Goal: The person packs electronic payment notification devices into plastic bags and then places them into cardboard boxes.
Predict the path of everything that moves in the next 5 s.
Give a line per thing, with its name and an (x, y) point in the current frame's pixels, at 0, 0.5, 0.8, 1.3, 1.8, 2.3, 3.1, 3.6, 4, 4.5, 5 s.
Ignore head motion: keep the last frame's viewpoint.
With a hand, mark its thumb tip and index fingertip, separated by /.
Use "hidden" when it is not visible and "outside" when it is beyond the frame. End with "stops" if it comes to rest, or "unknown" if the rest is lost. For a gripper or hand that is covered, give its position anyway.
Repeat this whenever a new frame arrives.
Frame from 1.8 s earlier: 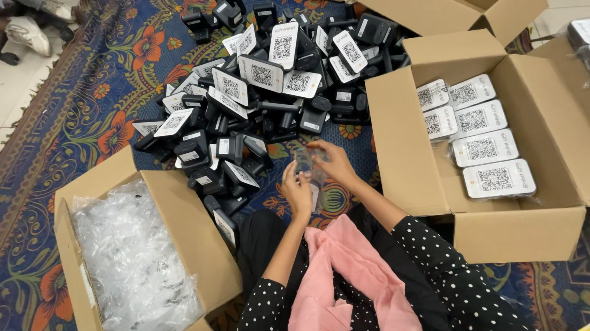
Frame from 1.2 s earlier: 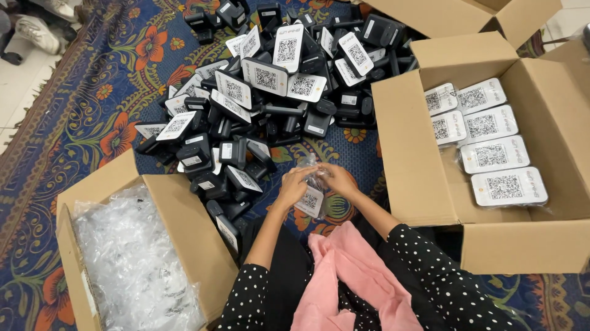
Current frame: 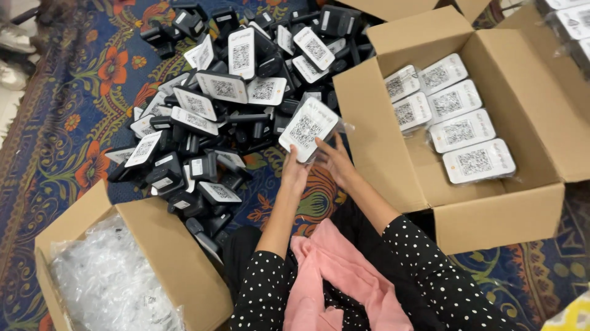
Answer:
QR payment device in clear plastic bag: (309, 130) (440, 121) (426, 138) (424, 140) (417, 147) stops
clear plastic bag: hidden hidden hidden hidden hidden hidden hidden (142, 230) (255, 158) (312, 164) (315, 202)
left hand: (290, 147)/(296, 140) (418, 139)/(411, 114) (427, 161)/(420, 145) (425, 159)/(420, 140) (342, 163)/(333, 140) (172, 224)/(153, 219) (161, 251)/(151, 245) (155, 233)/(148, 228) (258, 190)/(255, 178) (324, 210)/(327, 202) (278, 189)/(261, 174)
right hand: (318, 141)/(330, 129) (428, 135)/(456, 129) (416, 153)/(442, 154) (441, 149)/(419, 143) (376, 127)/(406, 115) (187, 230)/(181, 214) (176, 254)/(167, 238) (186, 245)/(176, 239) (271, 189)/(266, 178) (315, 173)/(315, 151) (319, 174)/(291, 159)

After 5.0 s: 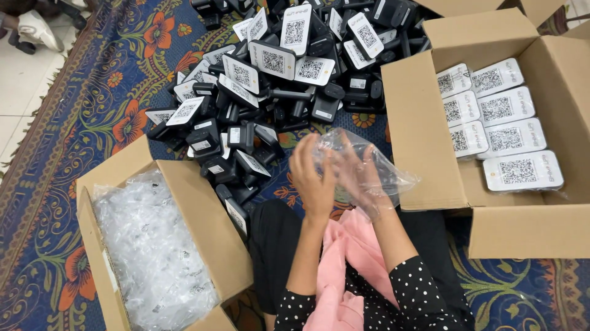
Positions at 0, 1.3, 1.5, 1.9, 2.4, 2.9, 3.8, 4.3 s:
clear plastic bag: (361, 173) (323, 165) (311, 157) (298, 150) (292, 150) (324, 166) (257, 145) (245, 152)
black payment device with white QR face: (255, 135) (255, 135) (255, 135) (255, 135) (255, 135) (255, 135) (255, 135) (262, 148)
left hand: (330, 152)/(315, 135) (277, 137)/(277, 131) (261, 129)/(260, 126) (248, 130)/(247, 128) (244, 132)/(237, 132) (351, 154)/(328, 140) (236, 166)/(245, 163) (226, 168)/(234, 165)
right hand: (371, 145)/(339, 131) (322, 198)/(331, 140) (328, 191)/(340, 136) (343, 160)/(344, 137) (336, 168)/(350, 133) (348, 168)/(363, 134) (286, 140)/(280, 149) (286, 143)/(279, 150)

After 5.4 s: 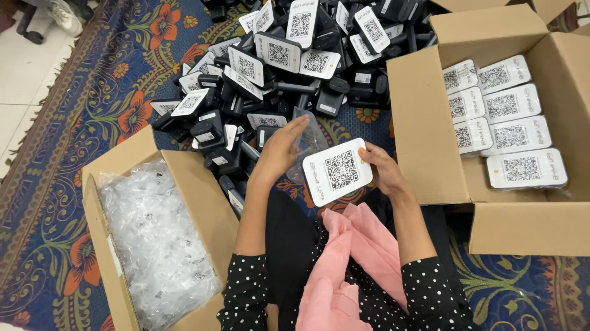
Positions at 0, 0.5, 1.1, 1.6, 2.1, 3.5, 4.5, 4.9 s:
clear plastic bag: (309, 143) (286, 130) (282, 154) (318, 165) (319, 158) (323, 172) (320, 174) (320, 179)
black payment device with white QR face: (337, 171) (350, 157) (332, 154) (324, 167) (317, 161) (323, 180) stops
left hand: (291, 148)/(308, 117) (299, 153)/(316, 125) (327, 162)/(338, 133) (361, 178)/(379, 152) (335, 164)/(330, 136) (297, 158)/(294, 153) (299, 168)/(299, 156) (296, 164)/(296, 168)
right hand: (360, 150)/(348, 147) (368, 143)/(357, 140) (342, 157)/(345, 151) (336, 169)/(344, 161) (328, 163)/(328, 145) (351, 146)/(358, 129) (338, 167)/(338, 155) (340, 161)/(339, 165)

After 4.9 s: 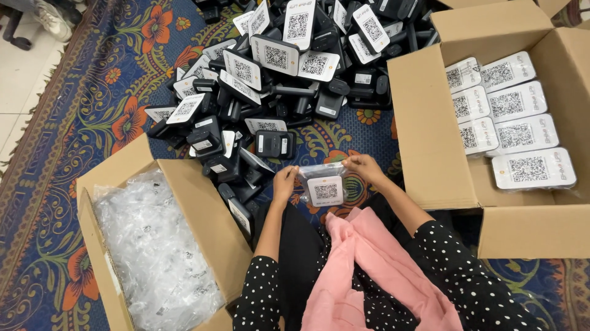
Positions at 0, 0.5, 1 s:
left hand: (298, 167)/(298, 171) (305, 173)/(304, 175) (325, 179)/(322, 170)

